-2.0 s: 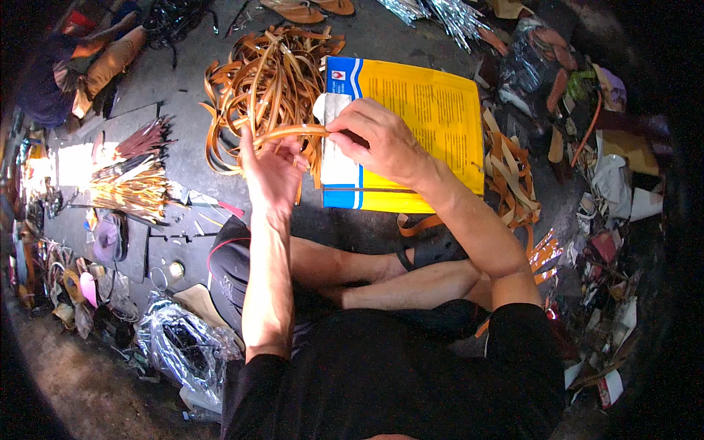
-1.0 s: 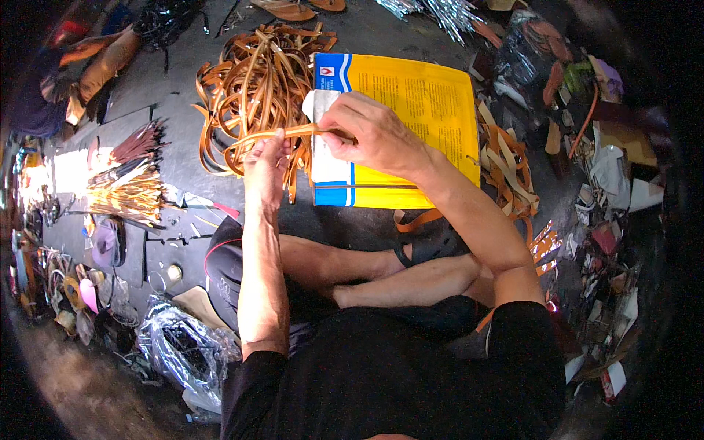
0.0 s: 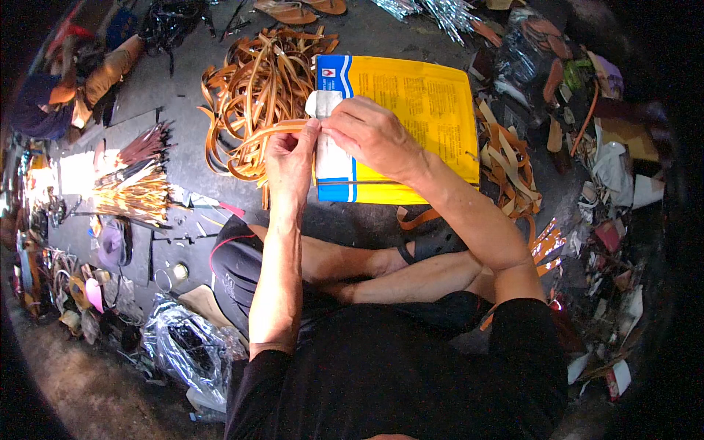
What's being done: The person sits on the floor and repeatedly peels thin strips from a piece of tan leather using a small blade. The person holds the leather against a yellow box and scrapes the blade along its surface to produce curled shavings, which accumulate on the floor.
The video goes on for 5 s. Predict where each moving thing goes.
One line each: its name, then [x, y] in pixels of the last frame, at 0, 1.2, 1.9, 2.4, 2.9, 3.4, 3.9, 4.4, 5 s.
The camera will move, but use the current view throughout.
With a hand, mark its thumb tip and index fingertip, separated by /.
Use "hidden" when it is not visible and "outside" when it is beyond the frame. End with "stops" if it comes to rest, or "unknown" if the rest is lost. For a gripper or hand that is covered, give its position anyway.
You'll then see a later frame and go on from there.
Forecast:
tan leather strip: [426, 216] [445, 203] [465, 211] [453, 199] [481, 210] [449, 165] [468, 147] [444, 149] [434, 147]
left hand: [315, 122]/[318, 129] [240, 140]/[244, 126] [425, 203]/[426, 188] [409, 239]/[412, 228] [463, 222]/[460, 207] [311, 160]/[308, 145] [318, 125]/[317, 120] [315, 124]/[312, 129] [314, 127]/[315, 131]
right hand: [336, 135]/[334, 126] [480, 199]/[481, 183] [493, 194]/[496, 183] [473, 214]/[474, 212] [485, 225]/[487, 207] [526, 188]/[520, 186] [381, 127]/[378, 117] [339, 129]/[336, 119] [330, 137]/[333, 127]

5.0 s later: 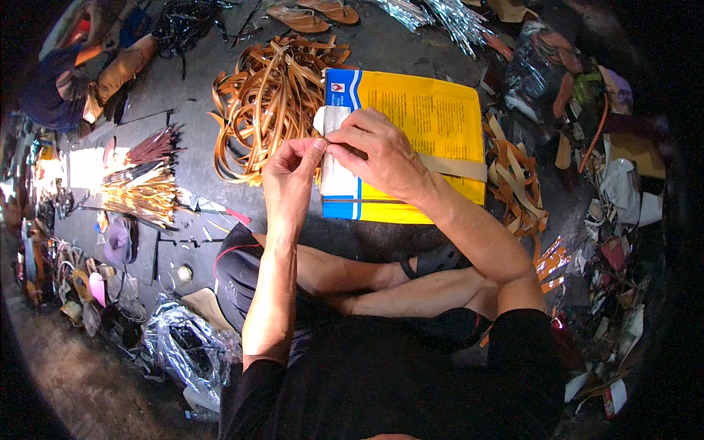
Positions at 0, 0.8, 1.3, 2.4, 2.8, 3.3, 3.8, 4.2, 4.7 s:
tan leather strip: [440, 165] [437, 162] [379, 152] [320, 144] [304, 145] [288, 147] [272, 153] [261, 156] [251, 158]
left hand: [320, 143]/[321, 147] [290, 148]/[294, 147] [307, 139]/[312, 143] [306, 141]/[310, 146] [281, 147]/[283, 150] [304, 142]/[311, 151] [282, 148]/[286, 155] [267, 152]/[272, 156] [256, 152]/[261, 157]

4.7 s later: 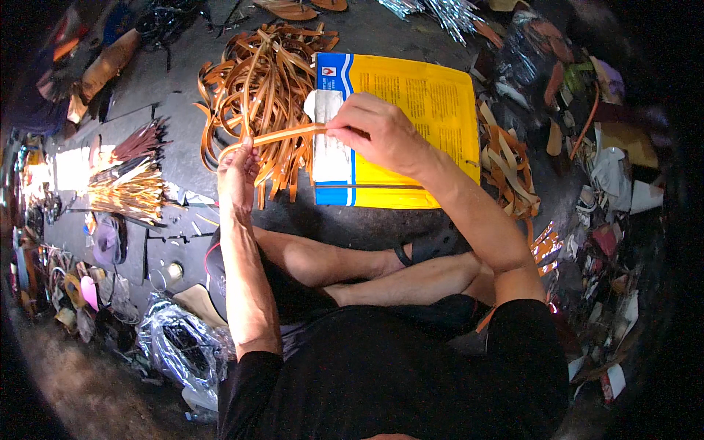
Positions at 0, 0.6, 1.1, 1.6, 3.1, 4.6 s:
tan leather strip: [240, 145] [229, 103] hidden hidden hidden hidden
tan leather strip: hidden hidden [477, 149] [499, 272] [444, 153] [372, 140]
left hand: [244, 140]/[250, 144] [208, 73]/[211, 64] [240, 151]/[243, 137] [496, 271]/[486, 231] [307, 128]/[310, 134] [263, 138]/[268, 141]
right hand: [336, 136]/[338, 130] [436, 203]/[437, 180] [478, 160]/[482, 155] [507, 266]/[497, 255] [333, 137]/[332, 128] [330, 139]/[331, 130]

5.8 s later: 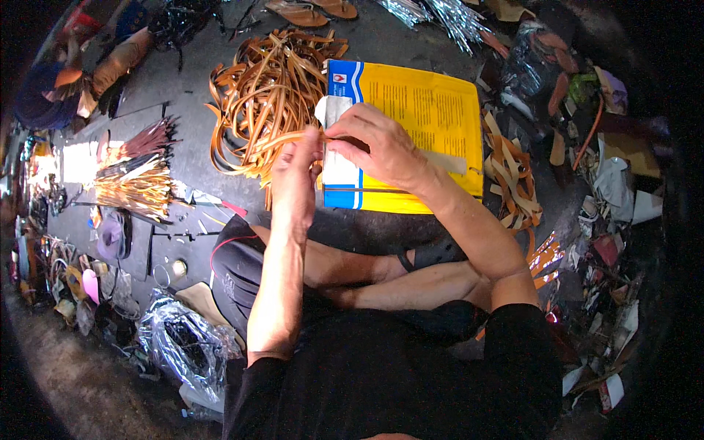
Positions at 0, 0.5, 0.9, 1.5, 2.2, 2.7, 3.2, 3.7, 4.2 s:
tan leather strip: [303, 134] [280, 140] [272, 145] [246, 163] [282, 144] [301, 141] [305, 140] [303, 139] [294, 74]
left hand: [297, 133]/[303, 141] [265, 140]/[269, 146] [304, 135]/[310, 143] [267, 143]/[269, 148] [259, 143]/[271, 141] [327, 137]/[313, 131] [341, 141]/[316, 124] [342, 135]/[318, 121] [273, 35]/[272, 14]
right hand: [335, 148]/[338, 138] [336, 146]/[338, 136] [341, 147]/[344, 138] [344, 144]/[342, 136] [326, 168]/[329, 142] [356, 149]/[353, 142] [376, 159]/[364, 144] [367, 158]/[362, 139] [432, 174]/[437, 144]

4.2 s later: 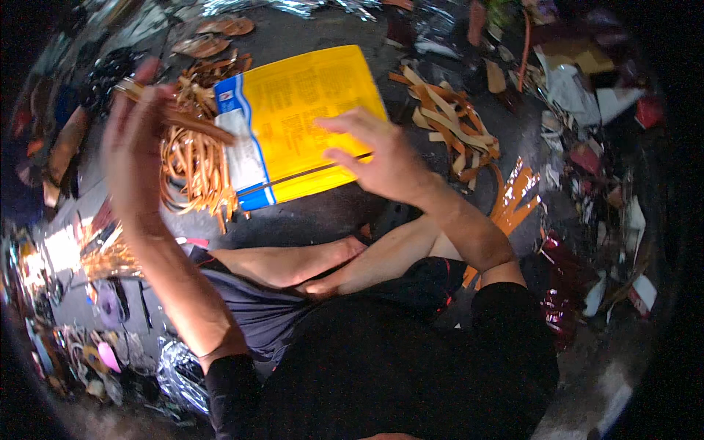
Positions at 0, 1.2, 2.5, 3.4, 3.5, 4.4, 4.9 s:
tan leather strip: hidden [353, 158] [345, 131] [339, 133] [339, 134] [276, 144] [235, 152]
left hand: [147, 95]/[148, 75] [252, 144]/[260, 149] [227, 152]/[231, 156] [222, 157]/[230, 159] [221, 158]/[228, 160] [218, 157]/[223, 160] [185, 178]/[200, 176]
right hand: [335, 150]/[329, 120] [376, 172]/[382, 169] [247, 150]/[243, 144] stops

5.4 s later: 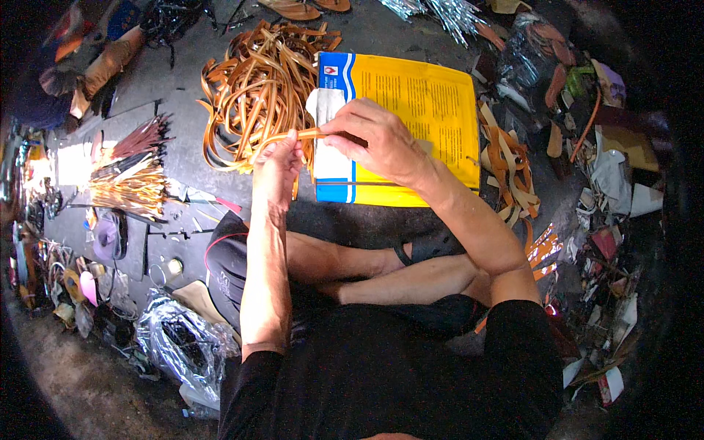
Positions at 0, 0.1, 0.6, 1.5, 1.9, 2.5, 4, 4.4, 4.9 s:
tan leather strip: [306, 133] [293, 134] [278, 139] [254, 139] [248, 141] [252, 141] hidden hidden hidden
left hand: [288, 134]/[291, 139] [276, 135]/[280, 139] [291, 133]/[294, 140] [265, 134]/[266, 139] [300, 125]/[308, 133] [320, 125]/[318, 129] [291, 219]/[291, 203] [338, 284]/[337, 259] [344, 328]/[346, 302]
right hand: [333, 143]/[335, 135] [329, 143]/[331, 134] [334, 141]/[336, 134] [328, 140]/[334, 131] [329, 141]/[335, 131] [336, 137]/[337, 132] [516, 245]/[510, 238] [486, 259]/[477, 246] [494, 303]/[488, 277]

